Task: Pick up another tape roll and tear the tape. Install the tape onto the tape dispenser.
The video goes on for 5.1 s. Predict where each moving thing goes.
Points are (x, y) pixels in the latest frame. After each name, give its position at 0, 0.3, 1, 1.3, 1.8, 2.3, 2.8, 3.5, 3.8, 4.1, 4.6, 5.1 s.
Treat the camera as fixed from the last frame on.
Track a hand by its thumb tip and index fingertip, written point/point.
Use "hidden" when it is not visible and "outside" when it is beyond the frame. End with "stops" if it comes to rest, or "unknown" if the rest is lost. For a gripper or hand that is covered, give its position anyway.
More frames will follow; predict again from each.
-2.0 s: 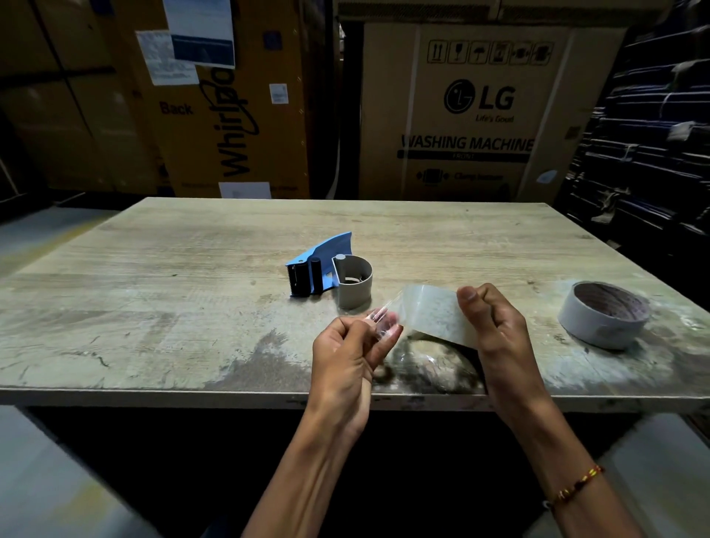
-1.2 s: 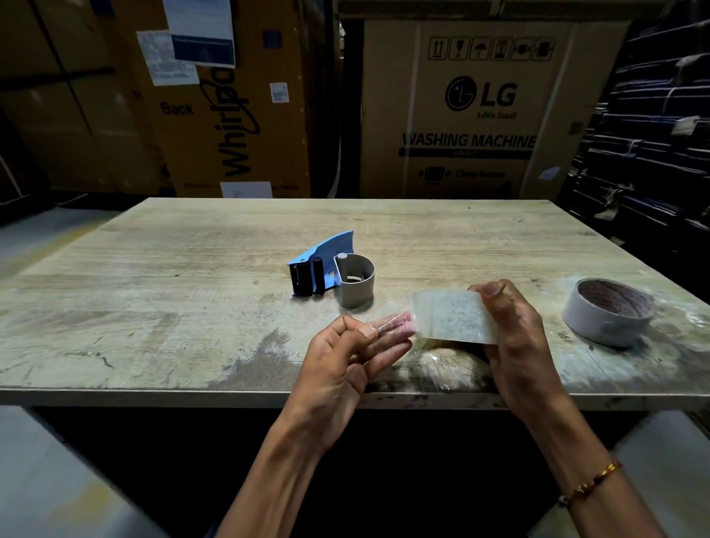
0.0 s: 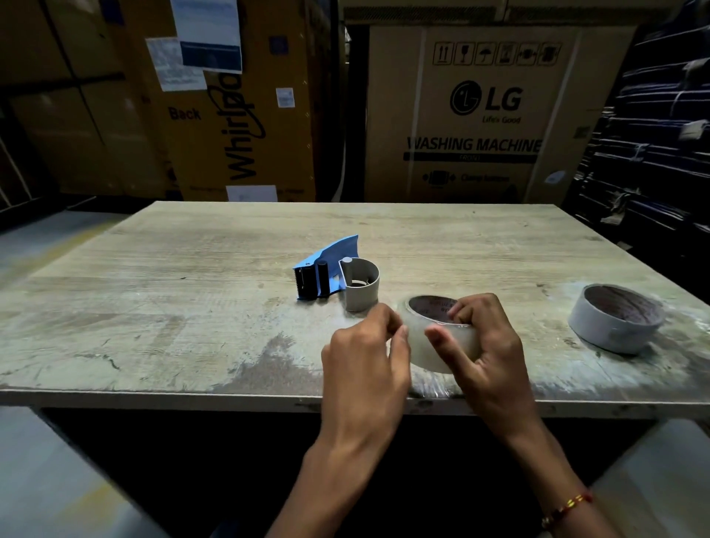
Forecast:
clear tape roll: (438, 332) (441, 333) (413, 323) (409, 286) (433, 292) (415, 300) (407, 301) (404, 319) (404, 313) (402, 311) (403, 318) (405, 317)
blue tape dispenser: (336, 275) (336, 275) (336, 275) (336, 275) (358, 290) (368, 308) (364, 309) (362, 310) (363, 309) (362, 308) stops
left hand: (408, 325)/(402, 335) (412, 321)/(409, 332) (370, 320)/(372, 324) (324, 264)/(327, 244) (358, 297)/(354, 276) (377, 330)/(370, 291) (371, 332)/(369, 293) (353, 329)/(363, 289) (348, 332)/(354, 281) (348, 331)/(352, 276) (349, 327)/(334, 264) (347, 322)/(333, 257)
right hand: (434, 324)/(451, 327) (438, 320)/(450, 326) (411, 338)/(440, 335) (411, 298)/(436, 300) (443, 303)/(460, 309) (415, 315)/(443, 316) (410, 319)/(437, 319) (411, 338)/(425, 319) (402, 332)/(421, 315) (383, 322)/(415, 313) (365, 282)/(357, 278) (359, 283)/(361, 285)

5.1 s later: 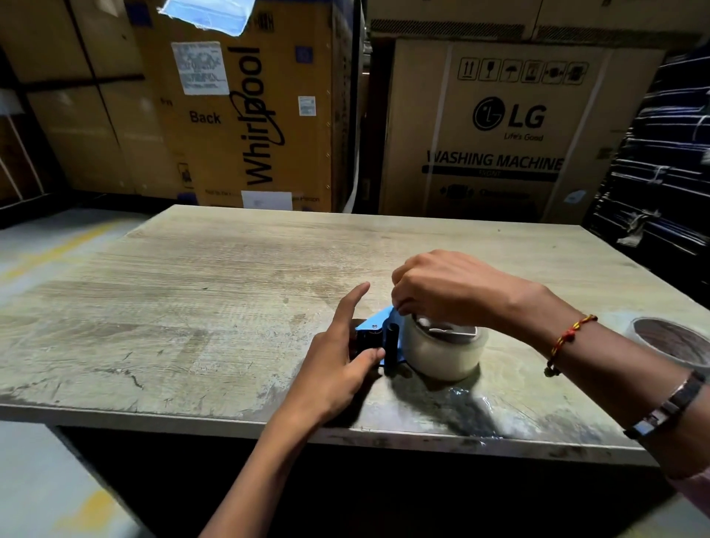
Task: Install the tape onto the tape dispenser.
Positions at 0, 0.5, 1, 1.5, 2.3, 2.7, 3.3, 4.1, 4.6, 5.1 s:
left hand: (383, 348)/(371, 278) (383, 346)/(370, 277) (382, 344)/(384, 312) (387, 344)/(386, 310) (386, 343)/(392, 310) (392, 346)/(390, 320) (391, 347)/(388, 296) (388, 349)/(386, 300) (388, 349)/(388, 300) (388, 346)/(387, 315)
right hand: (395, 306)/(396, 308) (391, 303)/(396, 304) (387, 311)/(397, 315) (393, 311)/(400, 313) (392, 313)/(398, 317) (375, 310)/(379, 314) (415, 314)/(410, 312) (400, 314)/(403, 318) (397, 319)/(398, 320) (388, 317)/(384, 318)

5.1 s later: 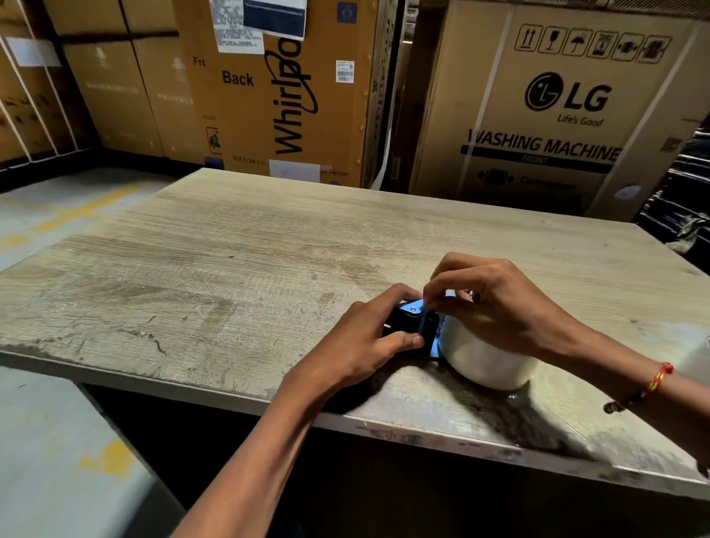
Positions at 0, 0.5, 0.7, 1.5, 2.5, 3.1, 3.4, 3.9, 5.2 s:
clear tape roll: (488, 354) (490, 359) (489, 357) (492, 359) (491, 359) (487, 373) (479, 368) (465, 362) (457, 360)
blue tape dispenser: (436, 324) (434, 327) (436, 326) (438, 331) (442, 328) (440, 323) (436, 319) (431, 307) (420, 310)
left hand: (425, 336)/(427, 303) (421, 338)/(424, 307) (424, 340)/(427, 286) (427, 305)/(423, 305) (416, 320)/(406, 320) (421, 290)/(405, 294) (422, 286)/(407, 289) (415, 277)/(402, 283) (382, 305)/(391, 305)
right hand: (428, 305)/(423, 306) (427, 305)/(421, 306) (426, 307)/(421, 304) (436, 309)/(432, 304) (454, 297)/(453, 313) (436, 314)/(442, 314) (440, 291)/(445, 300) (436, 284)/(452, 297) (433, 291)/(420, 290)

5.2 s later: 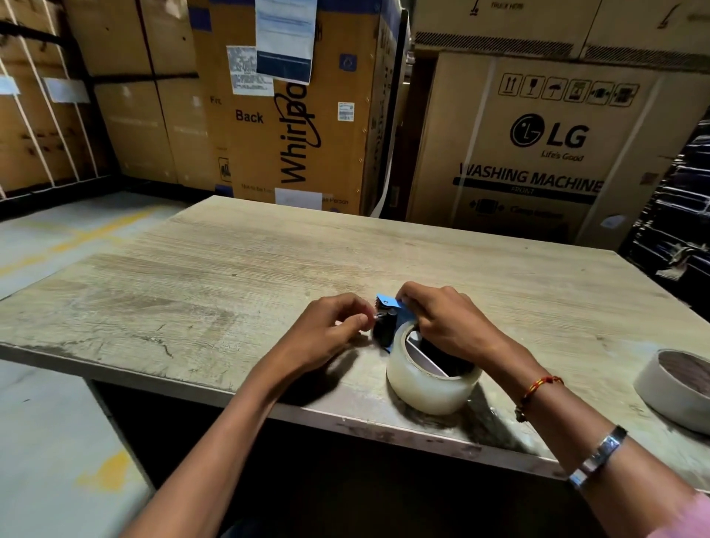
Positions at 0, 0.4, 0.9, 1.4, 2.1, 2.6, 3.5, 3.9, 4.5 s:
clear tape roll: (433, 369) (437, 368) (440, 370) (449, 371) (446, 372) (431, 368) (447, 357) stops
blue tape dispenser: (401, 324) (403, 324) (402, 328) (406, 333) (403, 336) (398, 337) (402, 339) stops
left hand: (366, 318)/(374, 318) (379, 318)/(379, 321) (372, 332)/(368, 328) (377, 341)/(369, 333) (371, 344)/(367, 334) (375, 344)/(371, 347) (369, 353)/(364, 354) (359, 355)/(370, 341) (355, 349)/(357, 349)
right hand: (412, 306)/(401, 306) (404, 299)/(397, 309) (404, 303)/(394, 310) (404, 305)/(392, 315) (394, 306)/(403, 324) (411, 379)/(423, 322) (451, 378)/(421, 319) (453, 378)/(425, 320) (425, 372)/(422, 304)

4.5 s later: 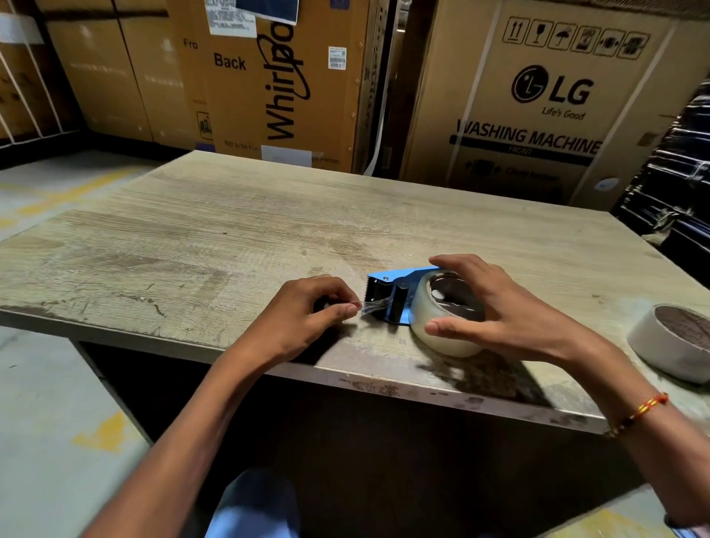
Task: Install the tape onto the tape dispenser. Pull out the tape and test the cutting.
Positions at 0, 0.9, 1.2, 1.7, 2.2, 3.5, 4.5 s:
clear tape roll: (453, 313) (457, 312) (455, 312) (455, 311) (455, 310) (459, 307) (578, 175)
blue tape dispenser: (408, 295) (412, 295) (411, 295) (411, 293) (413, 294) (414, 284) (529, 149)
left hand: (357, 306)/(359, 306) (331, 281)/(340, 282) (388, 307)/(363, 273) (376, 289)/(363, 271) (377, 293)/(369, 295) (367, 285)/(365, 275) (398, 71)/(403, 94)
right hand: (432, 326)/(426, 260) (441, 325)/(423, 263) (429, 326)/(423, 259) (430, 325)/(426, 254) (433, 327)/(426, 256) (456, 262)/(448, 283) (579, 140)/(547, 152)

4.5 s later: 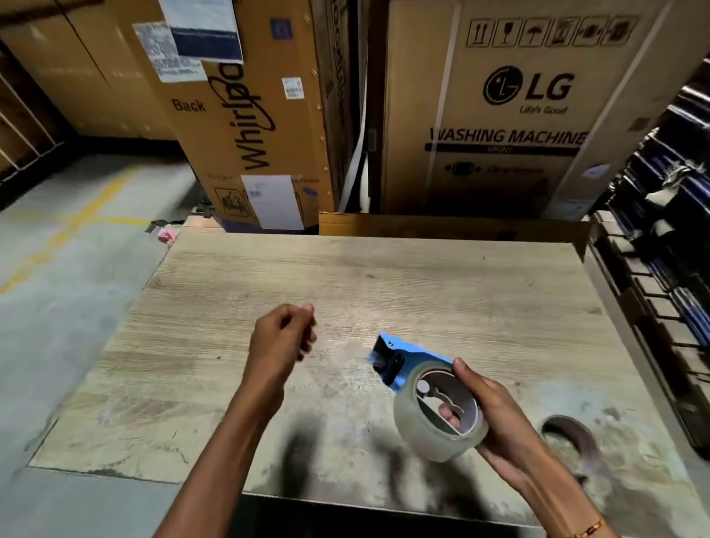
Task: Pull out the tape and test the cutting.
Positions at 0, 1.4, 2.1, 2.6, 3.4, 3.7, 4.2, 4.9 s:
clear tape roll: (442, 410) hidden hidden hidden hidden hidden hidden outside
blue tape dispenser: (414, 372) (427, 520) outside outside outside outside outside outside
left hand: (309, 305)/(315, 326) (424, 448)/(426, 452) (425, 476)/(420, 474) (428, 487)/(433, 419) (430, 473)/(443, 422) (430, 473)/(442, 422) (429, 472)/(442, 421) (402, 431)/(408, 426)
right hand: (451, 365)/(428, 372) outside/(431, 503) outside outside outside outside outside outside

